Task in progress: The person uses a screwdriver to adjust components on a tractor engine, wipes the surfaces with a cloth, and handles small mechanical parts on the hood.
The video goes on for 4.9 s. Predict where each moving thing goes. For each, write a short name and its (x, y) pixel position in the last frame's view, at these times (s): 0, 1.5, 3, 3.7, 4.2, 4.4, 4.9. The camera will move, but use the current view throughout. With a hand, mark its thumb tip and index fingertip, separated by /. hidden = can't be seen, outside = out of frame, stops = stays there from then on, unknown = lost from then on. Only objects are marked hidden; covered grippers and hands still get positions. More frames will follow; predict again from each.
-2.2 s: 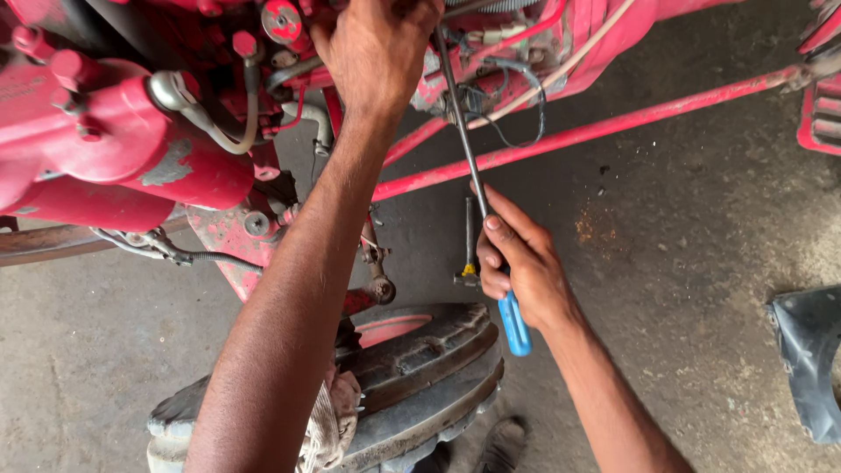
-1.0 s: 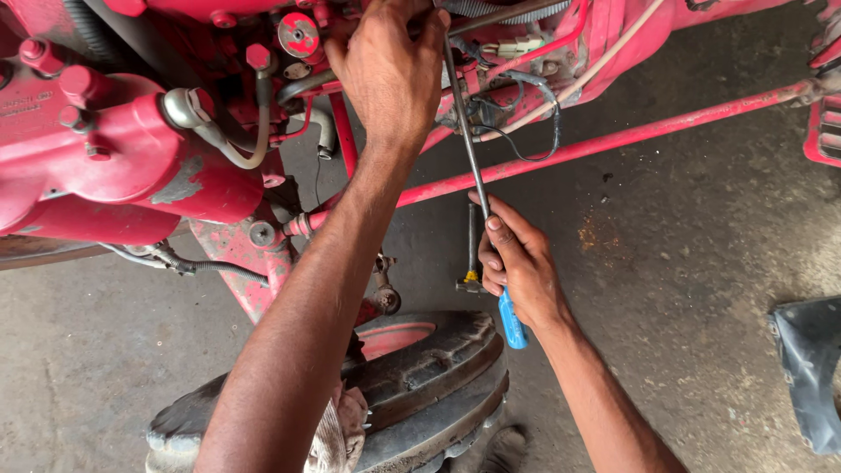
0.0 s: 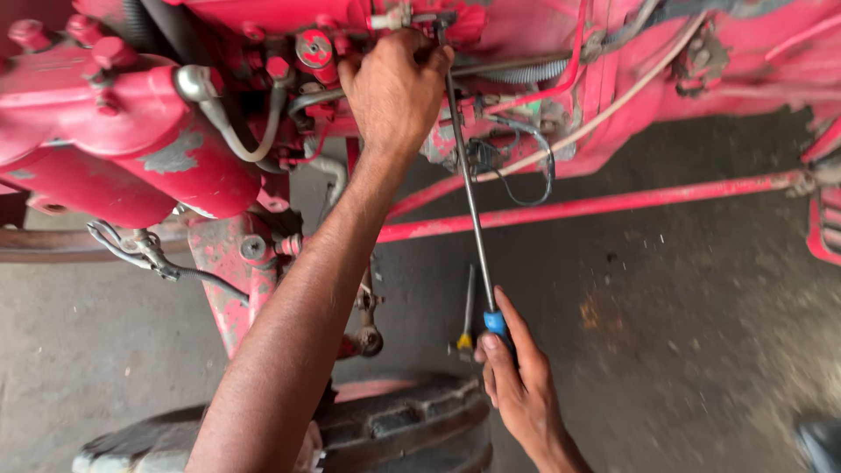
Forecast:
long screwdriver with blue handle: (473, 210) (497, 203) (489, 196) (498, 211) (492, 201) (497, 207) (483, 209)
left hand: (447, 49)/(432, 59) (460, 6)/outside outside outside outside outside outside
right hand: (487, 342)/(497, 293) (513, 286)/(512, 239) (507, 279)/(491, 238) (530, 283)/(515, 226) (514, 278)/(505, 223) (525, 280)/(512, 225) (503, 283)/(493, 227)

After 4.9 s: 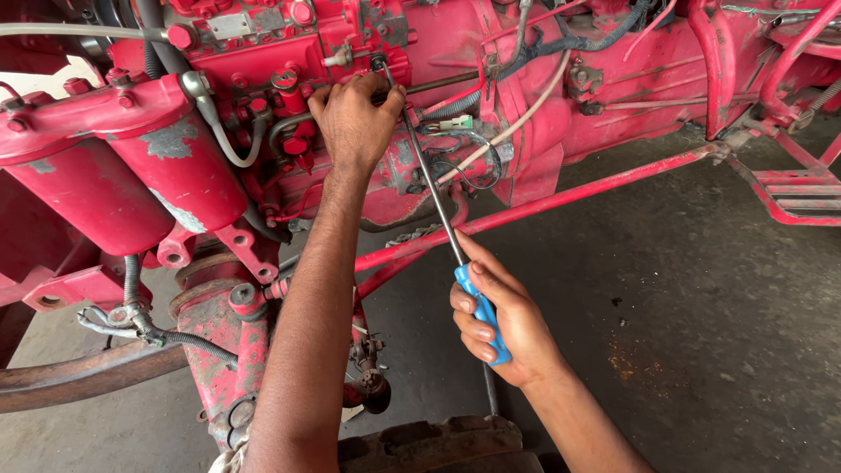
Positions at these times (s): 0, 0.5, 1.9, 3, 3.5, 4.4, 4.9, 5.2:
long screwdriver with blue handle: (440, 210) (441, 210) (450, 210) (446, 216) (466, 203) (464, 203) (454, 218) (443, 211)
left hand: (399, 88)/(386, 96) (402, 86)/(386, 89) (396, 87)/(386, 92) (393, 85)/(383, 89) (396, 79)/(384, 91) (394, 83)/(387, 95) (398, 73)/(390, 94) (397, 69)/(387, 93)
right hand: (476, 267)/(455, 232) (481, 264)/(455, 227) (493, 250)/(455, 230) (481, 263)/(452, 238) (505, 244)/(480, 214) (482, 244)/(470, 201) (461, 261)/(458, 210) (449, 257)/(450, 205)

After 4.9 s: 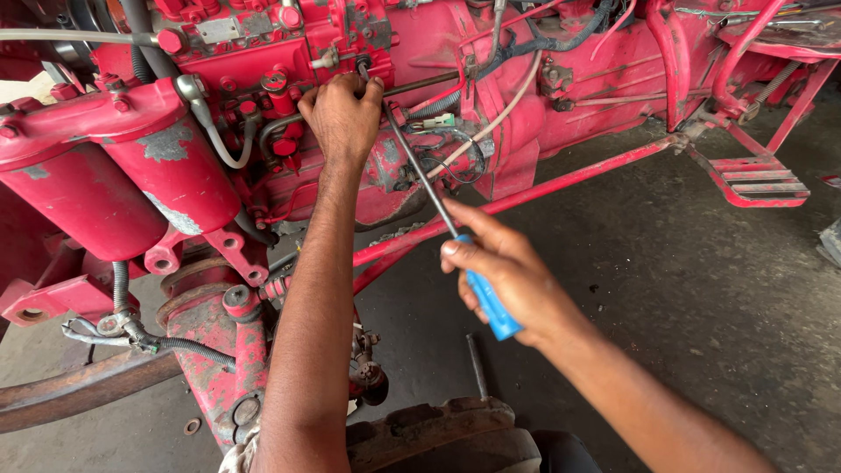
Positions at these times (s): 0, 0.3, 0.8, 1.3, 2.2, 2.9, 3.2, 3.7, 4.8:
long screwdriver with blue handle: (440, 210) (430, 203) (436, 206) (443, 195) (442, 194) (442, 199) (456, 205) (472, 263) (192, 467)
left hand: (378, 78)/(370, 98) (376, 74)/(367, 97) (380, 81)/(371, 98) (385, 79)/(372, 101) (375, 95)/(370, 102) (372, 94)/(367, 104) (371, 93)/(370, 96) (351, 129)/(346, 129) unknown
right hand: (449, 249)/(443, 203) (439, 245)/(435, 198) (447, 253)/(442, 211) (455, 249)/(454, 203) (455, 246)/(451, 203) (454, 255)/(448, 208) (467, 257)/(458, 211) (520, 352)/(496, 350) outside

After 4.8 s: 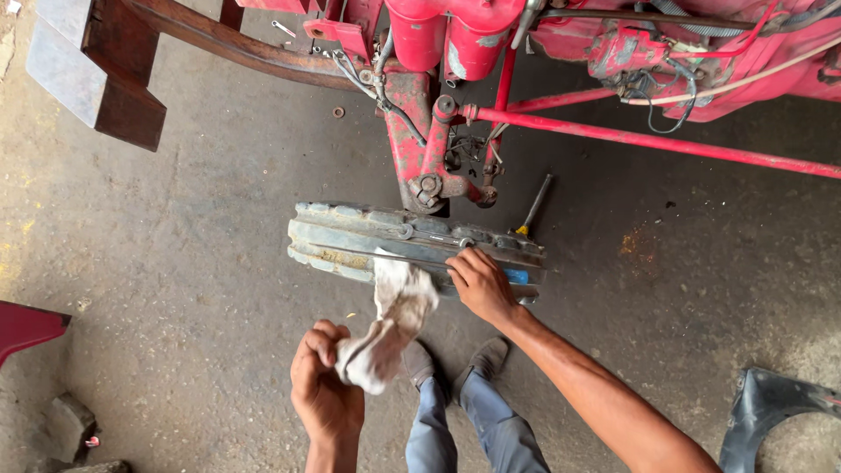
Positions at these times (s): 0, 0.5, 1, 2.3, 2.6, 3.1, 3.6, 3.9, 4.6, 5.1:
long screwdriver with blue handle: (480, 269) (488, 292) hidden hidden hidden hidden hidden (411, 366) stops
dirty white cloth: (390, 322) (393, 345) hidden outside outside outside outside outside outside outside
left hand: (326, 351)/(329, 360) (319, 277)/(321, 298) (500, 316)/(506, 333) outside outside outside outside outside outside outside
right hand: (451, 271)/(451, 264) (442, 300)/(445, 291) (507, 275)/(517, 263) outside outside outside outside outside outside unknown

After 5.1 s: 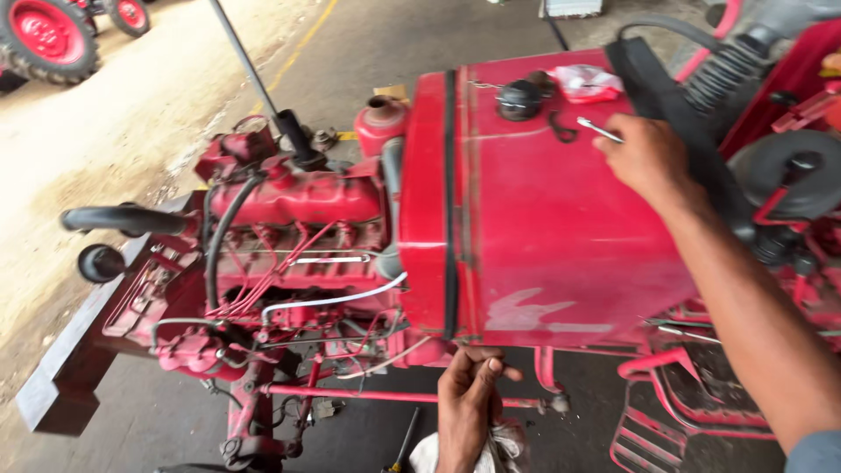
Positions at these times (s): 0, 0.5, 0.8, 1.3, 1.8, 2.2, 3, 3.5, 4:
dirty white cloth: (497, 449) (446, 402) (427, 363) (332, 390) (284, 399) (265, 397) (253, 403) (185, 449) (160, 469)
small wrench with yellow band: (601, 130) (453, 356) (402, 351) (325, 344) (287, 366) (267, 354) (256, 353) (251, 413) (274, 412)
left hand: (495, 357)/(500, 358) (381, 347)/(384, 329) (422, 369)/(413, 348) (306, 404)/(309, 404) (252, 421)/(246, 414) (251, 410)/(252, 401) (194, 412)/(198, 399) (153, 453)/(158, 444) (197, 435)/(203, 428)
right hand: (594, 140)/(607, 134) (463, 332)/(458, 330) (419, 330)/(413, 327) (321, 351)/(313, 352) (283, 375)/(278, 375) (260, 361)/(258, 360) (250, 360)/(249, 362) (244, 413)/(244, 413) (263, 426)/(265, 422)

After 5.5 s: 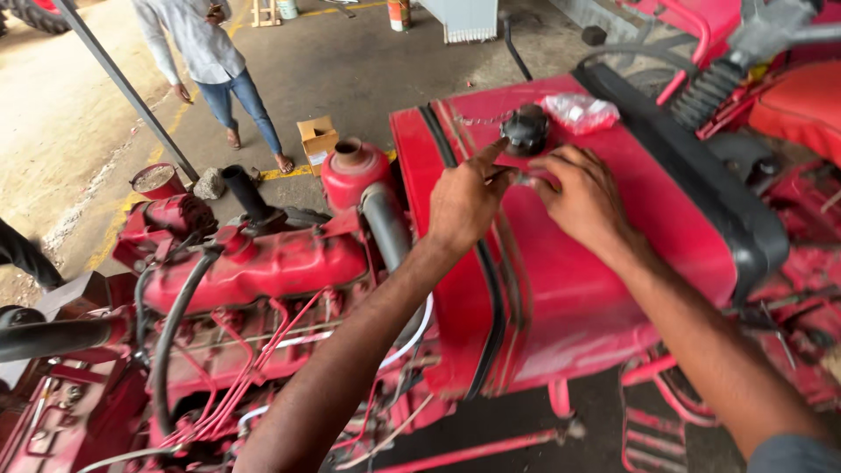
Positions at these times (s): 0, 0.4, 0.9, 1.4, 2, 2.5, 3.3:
small metal bolt fitting: (520, 177) (535, 166) (539, 163) (544, 159) (546, 148) (544, 146) (559, 173)
left hand: (512, 176)/(503, 141) (532, 167)/(524, 148) (498, 168)/(518, 152) (538, 159)/(550, 122) (530, 154)/(541, 141) (542, 154)/(542, 132) (535, 174)/(544, 150)
right hand: (536, 182)/(535, 164) (546, 175)/(545, 159) (552, 166)/(552, 158) (551, 167)/(546, 156) (560, 152)/(557, 145) (553, 156)/(555, 143) (554, 182)/(563, 171)

